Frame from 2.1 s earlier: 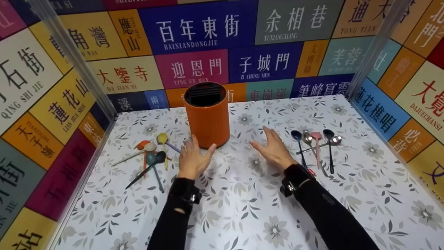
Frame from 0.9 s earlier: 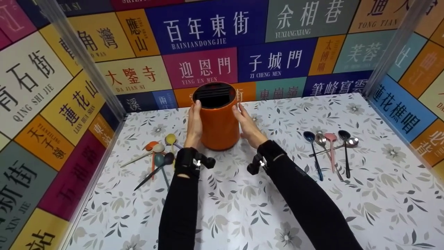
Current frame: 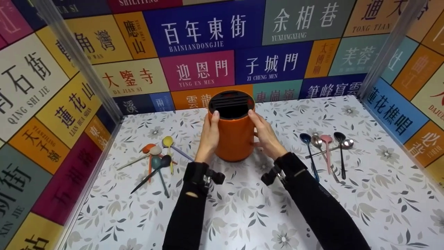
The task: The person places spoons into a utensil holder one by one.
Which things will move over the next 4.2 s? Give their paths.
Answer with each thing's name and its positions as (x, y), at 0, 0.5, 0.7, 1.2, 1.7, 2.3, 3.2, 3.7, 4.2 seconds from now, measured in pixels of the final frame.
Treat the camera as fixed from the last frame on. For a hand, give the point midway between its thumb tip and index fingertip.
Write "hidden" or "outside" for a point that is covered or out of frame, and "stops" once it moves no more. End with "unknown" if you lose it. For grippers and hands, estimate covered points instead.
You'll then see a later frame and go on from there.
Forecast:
orange utensil holder: (233, 128) (244, 133) (246, 135) (249, 142) stops
pink spoon: (328, 151) (328, 151) (328, 151) (328, 151) (328, 151) (328, 151) (328, 151) (328, 151) (328, 161)
left hand: (217, 107) (230, 112) (233, 115) (235, 121) (233, 124) (231, 122) stops
right hand: (255, 107) (267, 114) (270, 117) (274, 124) (274, 128) (274, 127) (311, 111) (323, 123) (325, 131)

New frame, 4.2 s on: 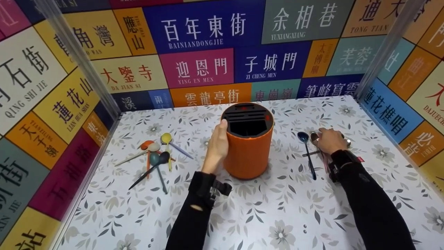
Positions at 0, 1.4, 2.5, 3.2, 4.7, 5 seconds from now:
pink spoon: (325, 158) (304, 155) (293, 154) (289, 135) (264, 119) (263, 120)
right hand: (322, 130) (303, 136) (297, 124) (303, 101) (277, 92) (270, 95)

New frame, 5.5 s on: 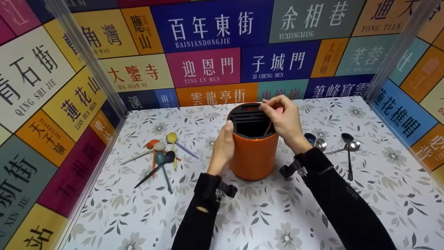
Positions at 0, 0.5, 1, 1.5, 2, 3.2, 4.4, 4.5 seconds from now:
pink spoon: (271, 124) (271, 126) (258, 135) stops
silver spoon: (322, 148) (322, 148) (322, 148) (322, 148) (322, 148) (320, 159) (303, 163) (300, 164)
right hand: (268, 102) (283, 92) (297, 99) (312, 110) (320, 122) (322, 132) (306, 135) (304, 135)

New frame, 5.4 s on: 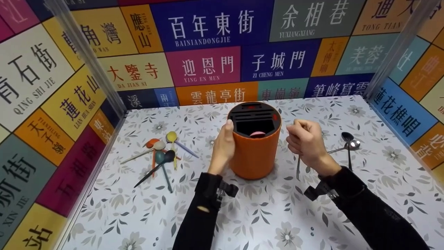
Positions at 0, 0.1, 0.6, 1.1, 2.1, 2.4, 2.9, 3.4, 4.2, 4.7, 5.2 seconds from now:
silver spoon: (299, 157) (299, 155) (297, 145) (299, 128) (286, 116) (282, 122) (273, 125) stops
right hand: (300, 130) (301, 127) (305, 115) (321, 94) (304, 91) (288, 100) (274, 108) (272, 101) (302, 90) (303, 102) (307, 122)

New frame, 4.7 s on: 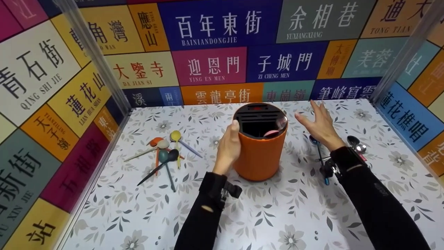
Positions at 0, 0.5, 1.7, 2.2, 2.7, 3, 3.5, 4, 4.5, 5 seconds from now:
dark blue spoon: (321, 156) (321, 156) (318, 156) (318, 161) (311, 164) (309, 165) (310, 166) (312, 162) (319, 154) (322, 137)
right hand: (309, 104) (312, 124) (312, 140) (306, 149) (294, 148) (291, 147) (294, 141) (299, 137) (308, 126) (315, 105)

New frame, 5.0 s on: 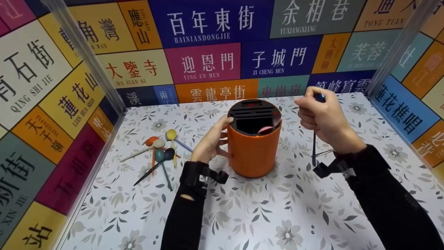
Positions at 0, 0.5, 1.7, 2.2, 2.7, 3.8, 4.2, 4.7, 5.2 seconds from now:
dark blue spoon: (315, 132) (316, 109) (280, 116) (274, 119) stops
right hand: (308, 101) (321, 72) (286, 88) (274, 99) (278, 99) (310, 121) (326, 130) (345, 129) (349, 129)

